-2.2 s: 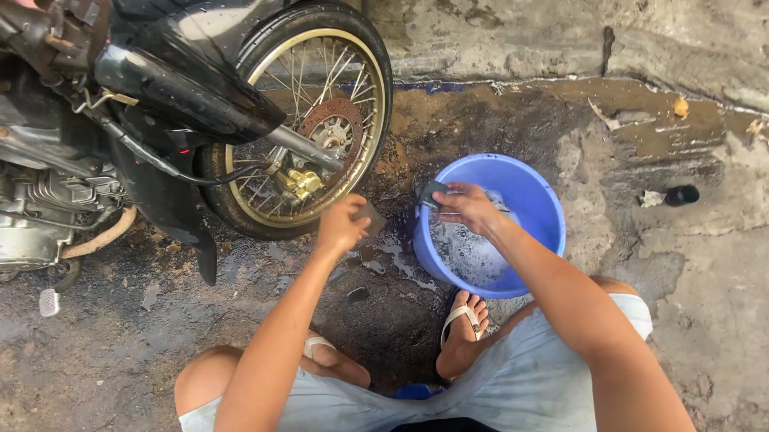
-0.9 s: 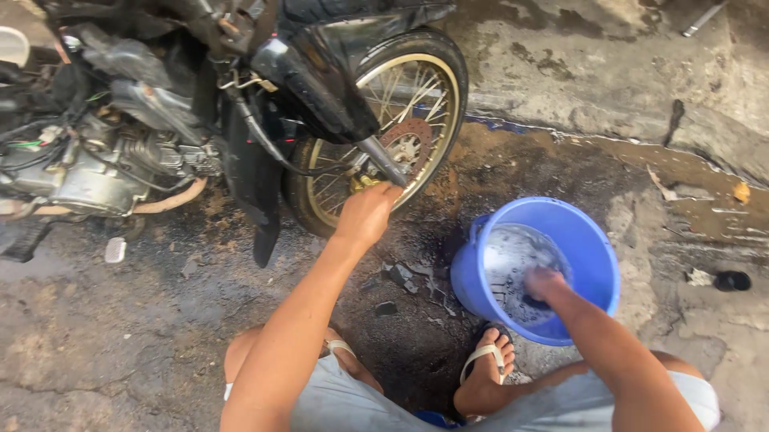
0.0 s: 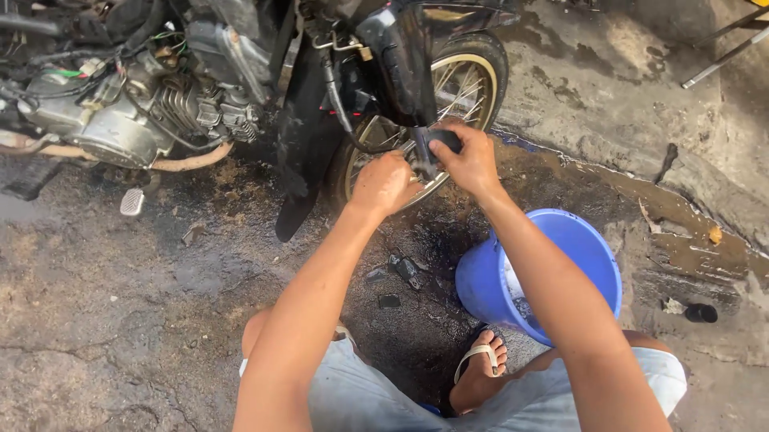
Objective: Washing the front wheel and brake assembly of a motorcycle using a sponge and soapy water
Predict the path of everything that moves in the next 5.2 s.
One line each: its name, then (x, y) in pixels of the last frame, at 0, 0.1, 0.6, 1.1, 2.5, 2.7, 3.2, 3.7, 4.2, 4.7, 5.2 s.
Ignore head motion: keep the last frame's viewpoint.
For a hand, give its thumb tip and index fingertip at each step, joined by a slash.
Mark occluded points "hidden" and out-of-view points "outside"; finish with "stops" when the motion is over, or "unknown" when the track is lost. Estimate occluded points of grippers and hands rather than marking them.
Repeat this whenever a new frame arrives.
dark gray scrubbing pad: (442, 142) (438, 151) (427, 147) (428, 147) (435, 149) (426, 146) (436, 156) (428, 153) (430, 147) (429, 147) (437, 152)
left hand: (415, 191)/(402, 190) (416, 184)/(399, 182) (411, 168)/(390, 176) (412, 168)/(399, 176) (405, 171)/(391, 177) (405, 177)/(391, 180) (412, 162)/(410, 182) (406, 163)/(405, 185) (402, 159)/(401, 189) stops
right hand: (434, 147)/(435, 136) (429, 154)/(433, 146) (414, 139)/(433, 152) (409, 141)/(432, 157) (418, 152)/(443, 156) (397, 152)/(427, 154) (417, 163)/(432, 160) (402, 156)/(422, 156) (408, 154)/(425, 153) (410, 152)/(426, 152) (418, 151)/(434, 157)

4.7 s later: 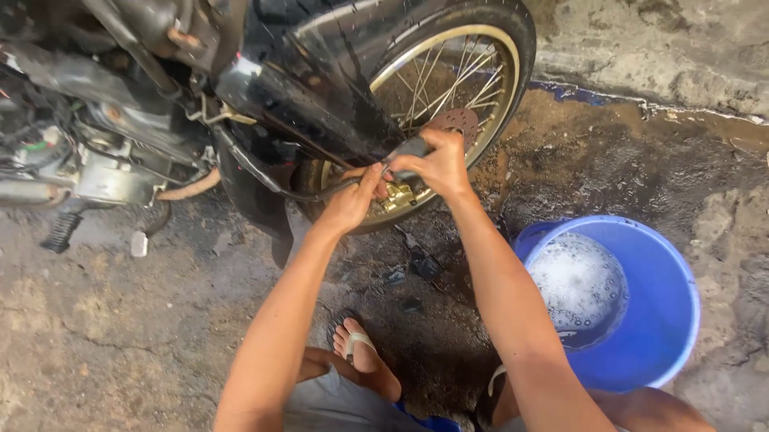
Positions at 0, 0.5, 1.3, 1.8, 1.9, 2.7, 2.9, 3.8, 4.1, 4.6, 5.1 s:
dark gray scrubbing pad: (410, 150) (419, 155) (584, 323) (479, 285) (430, 222) (405, 164) (406, 167) (410, 163) (408, 167) (410, 168) (402, 167)
left hand: (381, 163)/(389, 195) (381, 163)/(389, 197) (381, 168)/(391, 189) (379, 163)/(392, 183) (380, 162)/(392, 179) (380, 166)/(388, 194) (379, 165)/(384, 197) stops
right hand: (385, 161)/(408, 155) (393, 159)/(419, 160) (582, 332)/(579, 314) (471, 291)/(475, 293) (429, 219)/(425, 219) (403, 194)/(417, 157) (416, 196)/(423, 155) (420, 185)/(431, 165) (416, 189)/(429, 169) (425, 191)/(434, 173) (409, 189)/(417, 168)

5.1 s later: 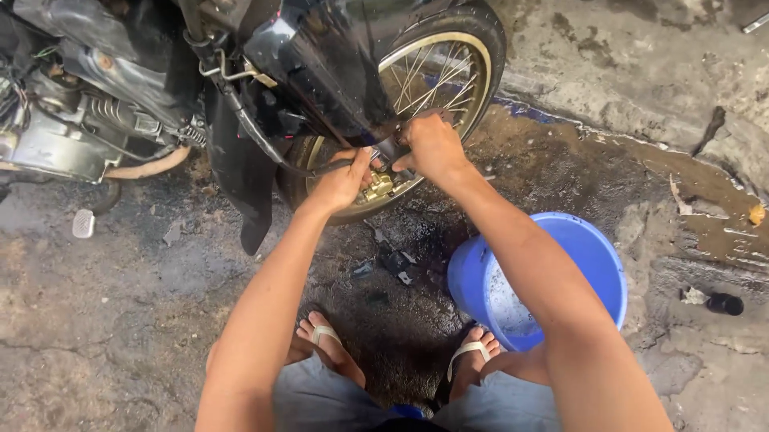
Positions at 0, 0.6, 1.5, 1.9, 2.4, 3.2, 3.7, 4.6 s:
right hand: (398, 171)/(407, 150) (409, 174)/(417, 154) (413, 176)/(427, 160) (408, 170)/(420, 150) (426, 166)/(435, 153) (412, 169)/(425, 155) (411, 172)/(428, 160) (416, 167)/(423, 149)

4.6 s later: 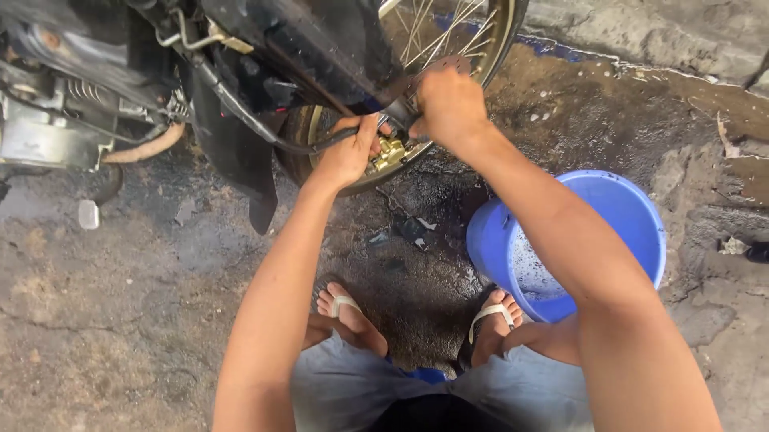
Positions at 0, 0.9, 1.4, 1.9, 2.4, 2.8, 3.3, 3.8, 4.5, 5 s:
left hand: (375, 112)/(387, 137) (367, 115)/(381, 142) (368, 115)/(383, 142) (370, 110)/(383, 136) (370, 114)/(384, 139) (366, 117)/(381, 139) (370, 115)/(377, 150) (371, 116)/(379, 155) (373, 118)/(381, 154) (371, 110)/(381, 148)
right hand: (423, 133)/(430, 113) (405, 143)/(421, 121) (410, 132)/(424, 115) (413, 138)/(426, 123) (410, 146)/(430, 127) (405, 145)/(422, 124) (397, 152)/(418, 126) (404, 149)/(422, 125) (407, 148)/(427, 116) (408, 148)/(431, 117)

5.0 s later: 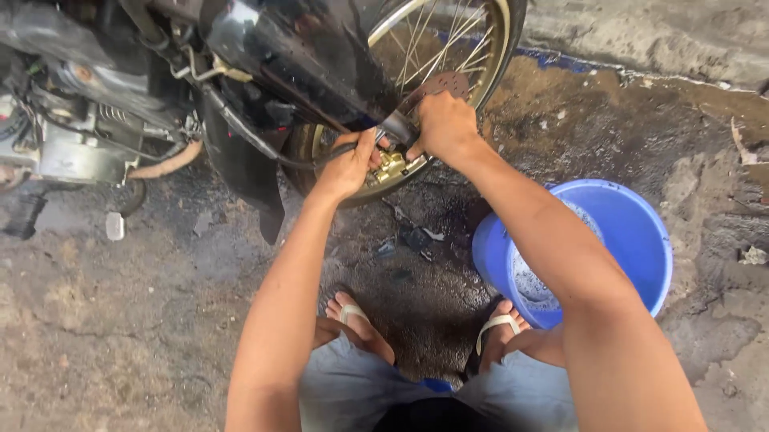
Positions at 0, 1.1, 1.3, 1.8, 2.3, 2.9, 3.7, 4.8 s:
blue plastic bucket: (574, 254) (574, 254) (574, 254) (574, 254) (574, 254) (574, 254) (574, 254) (652, 228)
dark gray scrubbing pad: (400, 128) (536, 277) (554, 297) (406, 120) (530, 182) (484, 177) (505, 186) (662, 138)
left hand: (374, 126)/(384, 161) (368, 128)/(384, 151) (372, 121)/(382, 142) (371, 141)/(355, 160) (421, 141)/(415, 142) (413, 130)/(407, 120) (406, 128)/(403, 130) (455, 215)/(456, 218)
right hand: (411, 160)/(432, 131) (567, 252)/(574, 256) (529, 296)/(531, 287) (416, 108)/(405, 101) (538, 190)/(529, 173) (486, 178)/(485, 167) (519, 190)/(525, 182) (683, 140)/(691, 146)

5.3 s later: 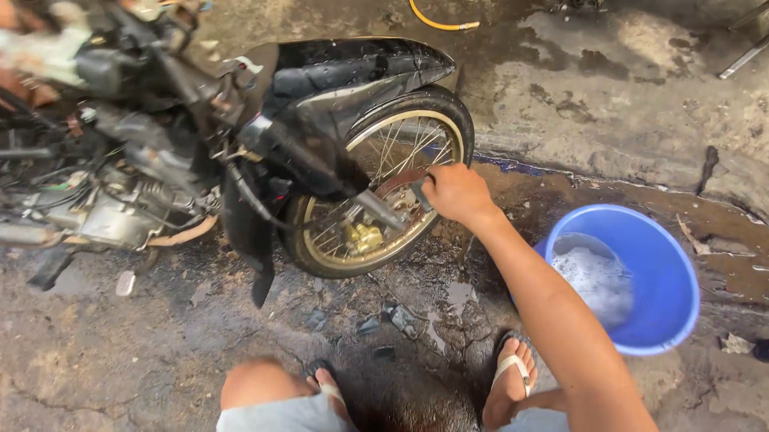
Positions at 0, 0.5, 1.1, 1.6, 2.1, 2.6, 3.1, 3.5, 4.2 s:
dark gray scrubbing pad: (422, 192) (413, 182) (401, 210) (392, 223) (385, 224) (414, 217) (342, 207) (354, 214) (351, 214)
right hand: (430, 184)/(436, 188) (416, 168)/(424, 180) (408, 206)/(407, 199) (393, 216)/(400, 209) (395, 216)/(396, 213) (404, 219)/(409, 206) (382, 217)/(381, 211) (380, 215)/(376, 209) (386, 220)/(381, 212)

